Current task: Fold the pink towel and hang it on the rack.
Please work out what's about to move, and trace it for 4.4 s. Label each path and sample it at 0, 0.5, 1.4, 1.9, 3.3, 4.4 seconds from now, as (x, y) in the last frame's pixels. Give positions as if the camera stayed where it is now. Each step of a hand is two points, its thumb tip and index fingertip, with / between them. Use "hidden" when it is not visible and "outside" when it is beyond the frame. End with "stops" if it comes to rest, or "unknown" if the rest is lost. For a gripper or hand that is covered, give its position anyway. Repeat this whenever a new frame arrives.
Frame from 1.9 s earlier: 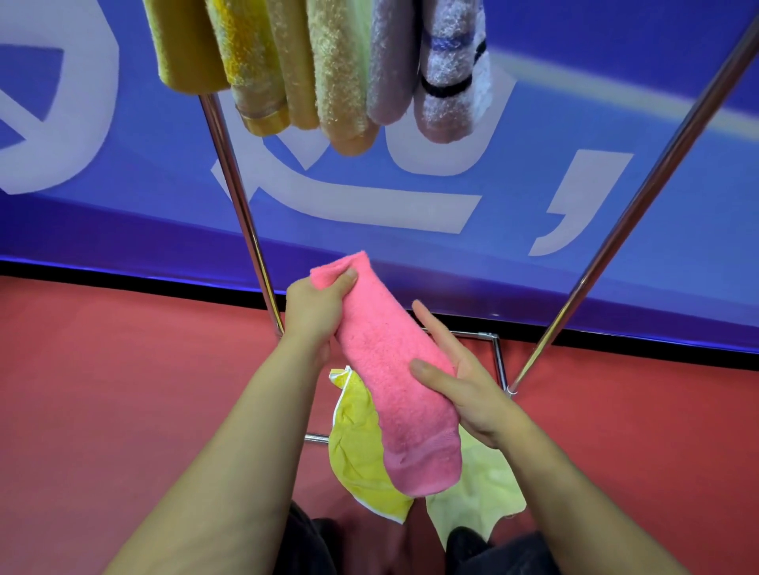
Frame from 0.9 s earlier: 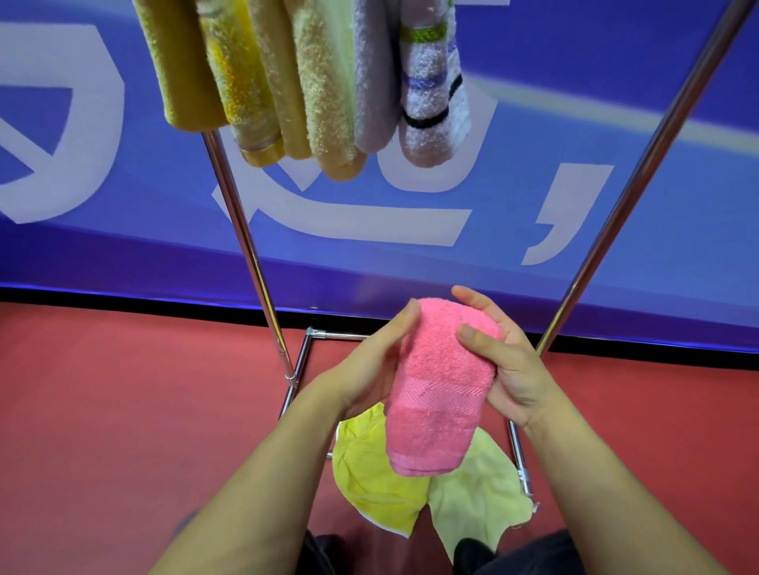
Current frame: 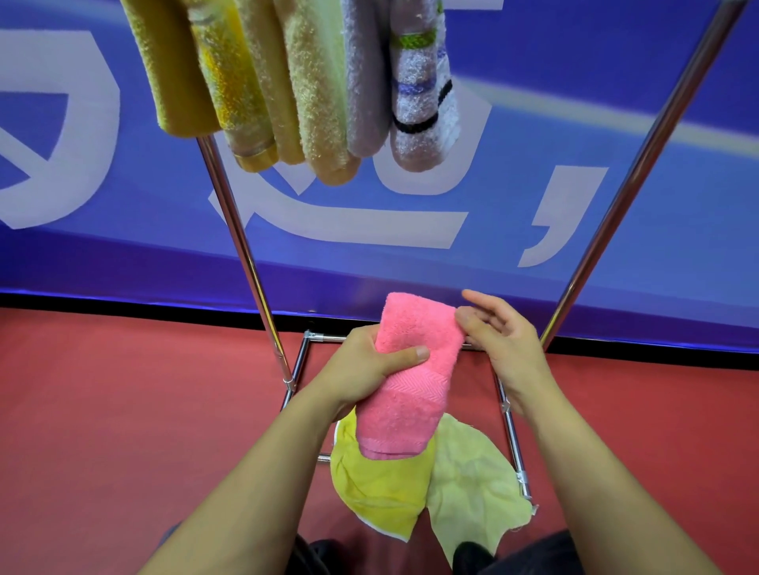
pink towel: (408, 373) (437, 383) (406, 367) (421, 330) (468, 60) (457, 96)
left hand: (426, 354)/(425, 342) (447, 413)/(452, 388) (417, 343)/(414, 336) (417, 312)/(442, 313) outside (434, 317)/(422, 301)
right hand: (457, 313)/(461, 294) (456, 316)/(459, 309) (438, 317)/(437, 322) (427, 316)/(416, 318) outside (471, 333)/(474, 309)

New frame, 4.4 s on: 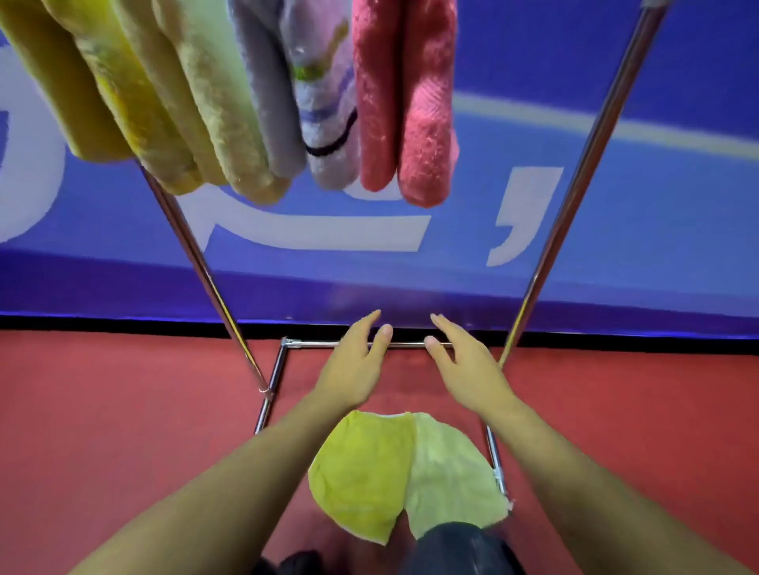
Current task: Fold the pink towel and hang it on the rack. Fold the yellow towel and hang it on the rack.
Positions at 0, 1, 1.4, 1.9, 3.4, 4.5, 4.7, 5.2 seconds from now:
yellow towel with patterned band: (363, 472) (363, 458) (364, 442) (362, 393) (227, 452) (285, 361) (293, 351) (267, 370)
left hand: (388, 326)/(379, 309) (335, 464)/(330, 481) (325, 421)/(320, 434) (358, 323)/(361, 335) (252, 229)/(272, 283) (176, 257)/(186, 241) (191, 281)/(196, 235) (159, 244)/(170, 225)
right hand: (427, 340)/(432, 315) (384, 475)/(386, 490) (389, 457)/(405, 439) (415, 391)/(438, 381) (369, 339)/(341, 373) (491, 227)/(490, 216) (484, 257)/(481, 231) (494, 232)/(492, 214)

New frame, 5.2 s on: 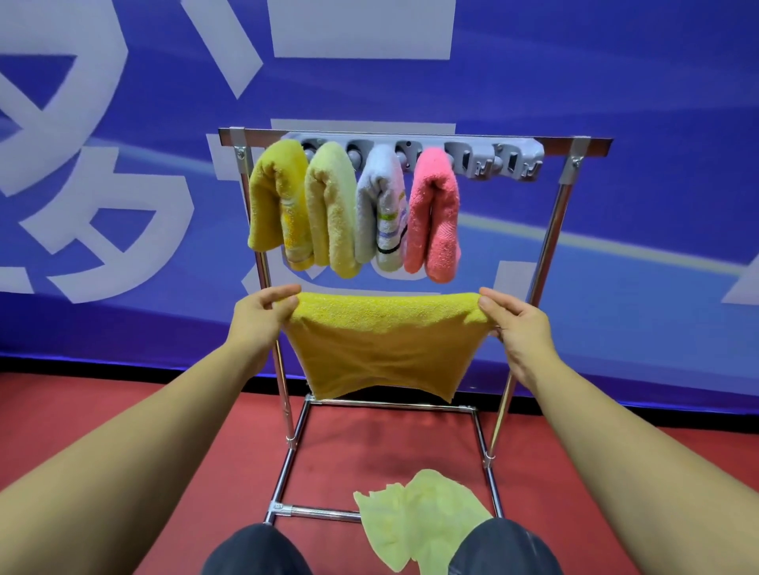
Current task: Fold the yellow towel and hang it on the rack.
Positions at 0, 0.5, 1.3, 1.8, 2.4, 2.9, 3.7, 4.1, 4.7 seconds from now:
yellow towel with patterned band: (387, 341) (387, 349) (388, 358) (392, 347) (388, 358) (387, 388) (396, 413) (400, 411) (416, 399)
left hand: (295, 298)/(299, 289) (295, 299)/(293, 281) (291, 300)/(286, 295) (294, 294)/(289, 297) (301, 301)/(294, 306) (324, 362)/(325, 363) (396, 366)/(397, 366) (387, 356)/(404, 362) (386, 400)/(388, 382)
right hand: (480, 300)/(479, 291) (475, 312)/(483, 283) (484, 311)/(490, 306) (498, 301)/(501, 304) (499, 317)/(499, 315) (447, 360)/(450, 362) (407, 366)/(403, 365) (403, 369)/(406, 360) (434, 358)/(427, 360)

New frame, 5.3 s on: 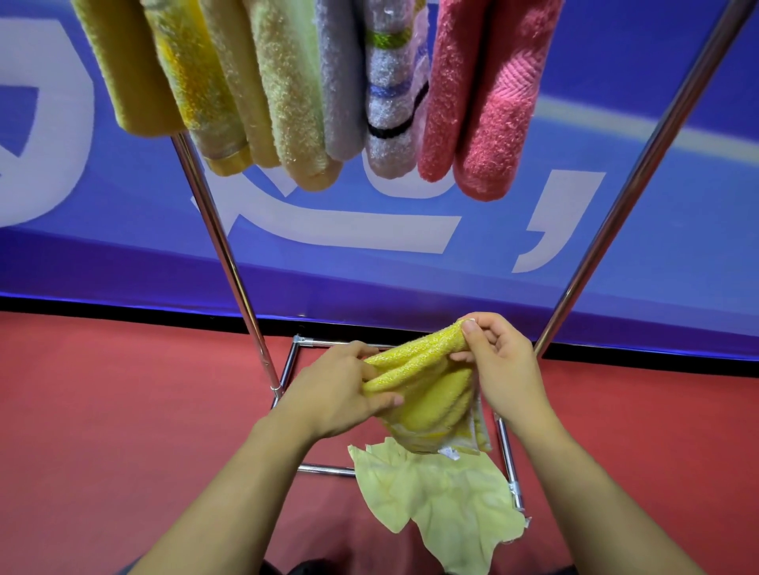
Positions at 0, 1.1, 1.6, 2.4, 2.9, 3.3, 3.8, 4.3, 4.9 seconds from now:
yellow towel with patterned band: (432, 389) (406, 381) (416, 373) (446, 404) (412, 405) (398, 423) (408, 423) (407, 402) (393, 395)
left hand: (403, 397)/(379, 398) (389, 337)/(365, 336) (378, 339)/(375, 339) (410, 418)/(444, 387) (399, 383)/(389, 344) (400, 379)/(384, 345) (377, 363)/(389, 351) (392, 359)/(376, 340) (395, 340)/(380, 300)
right hand: (466, 321)/(456, 326) (486, 315)/(474, 316) (491, 312)/(480, 314) (474, 325)/(463, 329) (424, 351)/(420, 357) (403, 369)/(401, 370) (395, 380)/(397, 353) (408, 357)/(415, 351) (413, 332)/(417, 321)

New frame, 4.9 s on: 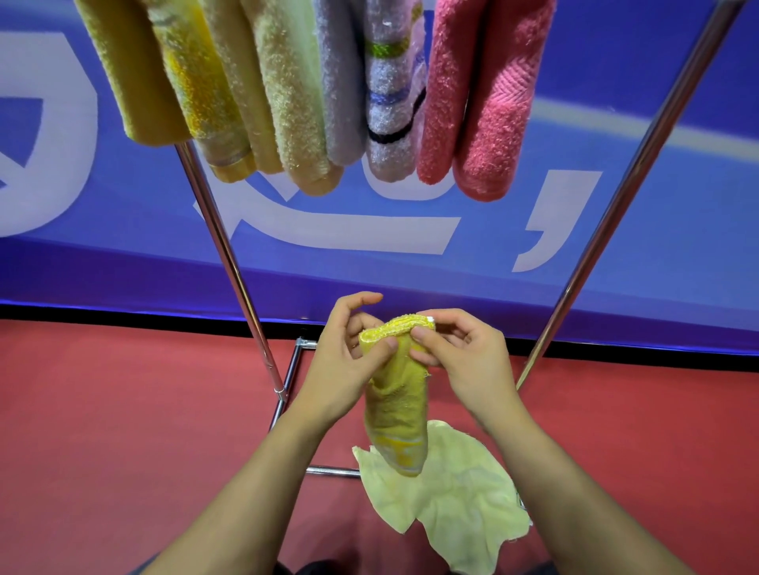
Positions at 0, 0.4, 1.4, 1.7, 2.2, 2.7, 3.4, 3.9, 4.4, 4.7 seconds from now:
yellow towel with patterned band: (397, 394) (390, 390) (388, 383) (380, 376) (376, 356) (393, 371) (390, 437) (412, 426) (428, 399) (428, 402)
left hand: (397, 340)/(382, 301) (403, 333)/(408, 319) (403, 320)/(403, 307) (391, 296)/(391, 287) (382, 272)/(381, 265) (405, 298)/(405, 293) (356, 345)/(350, 349) (375, 330)/(372, 329) (395, 307)/(444, 332) (446, 360)/(446, 339)
right hand: (415, 332)/(419, 320) (408, 321)/(412, 310) (370, 390)/(380, 380) (370, 425)/(376, 417) (376, 458)/(376, 440) (378, 407)/(381, 399) (378, 409)/(374, 383) (418, 371)/(404, 321) (440, 339)/(436, 293) (433, 336)/(431, 296)

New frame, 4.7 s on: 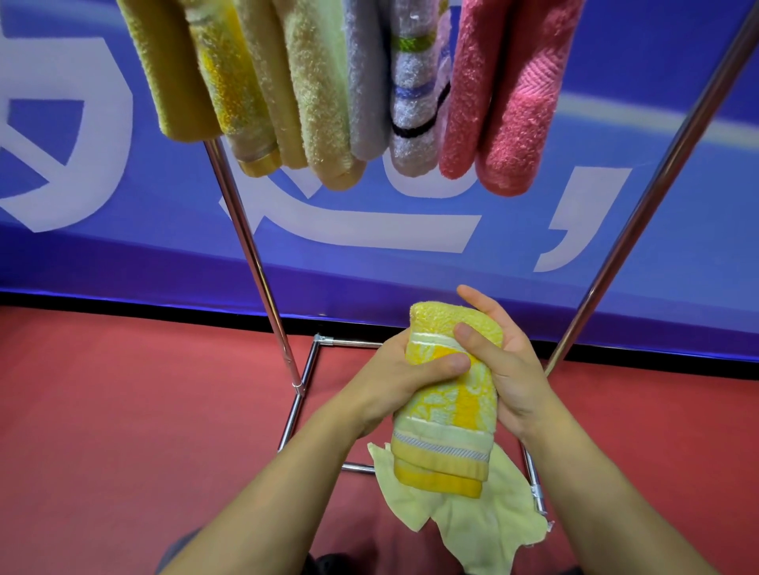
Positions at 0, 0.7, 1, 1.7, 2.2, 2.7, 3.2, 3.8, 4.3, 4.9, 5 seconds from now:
yellow towel with patterned band: (446, 397) (435, 388) (421, 402) (445, 385) (435, 368) (428, 334) (451, 316) (751, 105) outside outside outside
left hand: (465, 356)/(466, 335) (444, 345)/(443, 348) (439, 365)/(441, 355) (463, 413)/(468, 362) (449, 390)/(439, 343) (449, 364)/(448, 315) (453, 305)/(443, 285) (691, 13)/(698, 93) outside outside outside
right hand: (452, 332)/(451, 292) (431, 320)/(458, 290) (420, 344)/(430, 312) (452, 319)/(457, 315) (451, 313)/(468, 296) (432, 323)/(417, 319) (458, 314)/(446, 297) outside outside outside outside

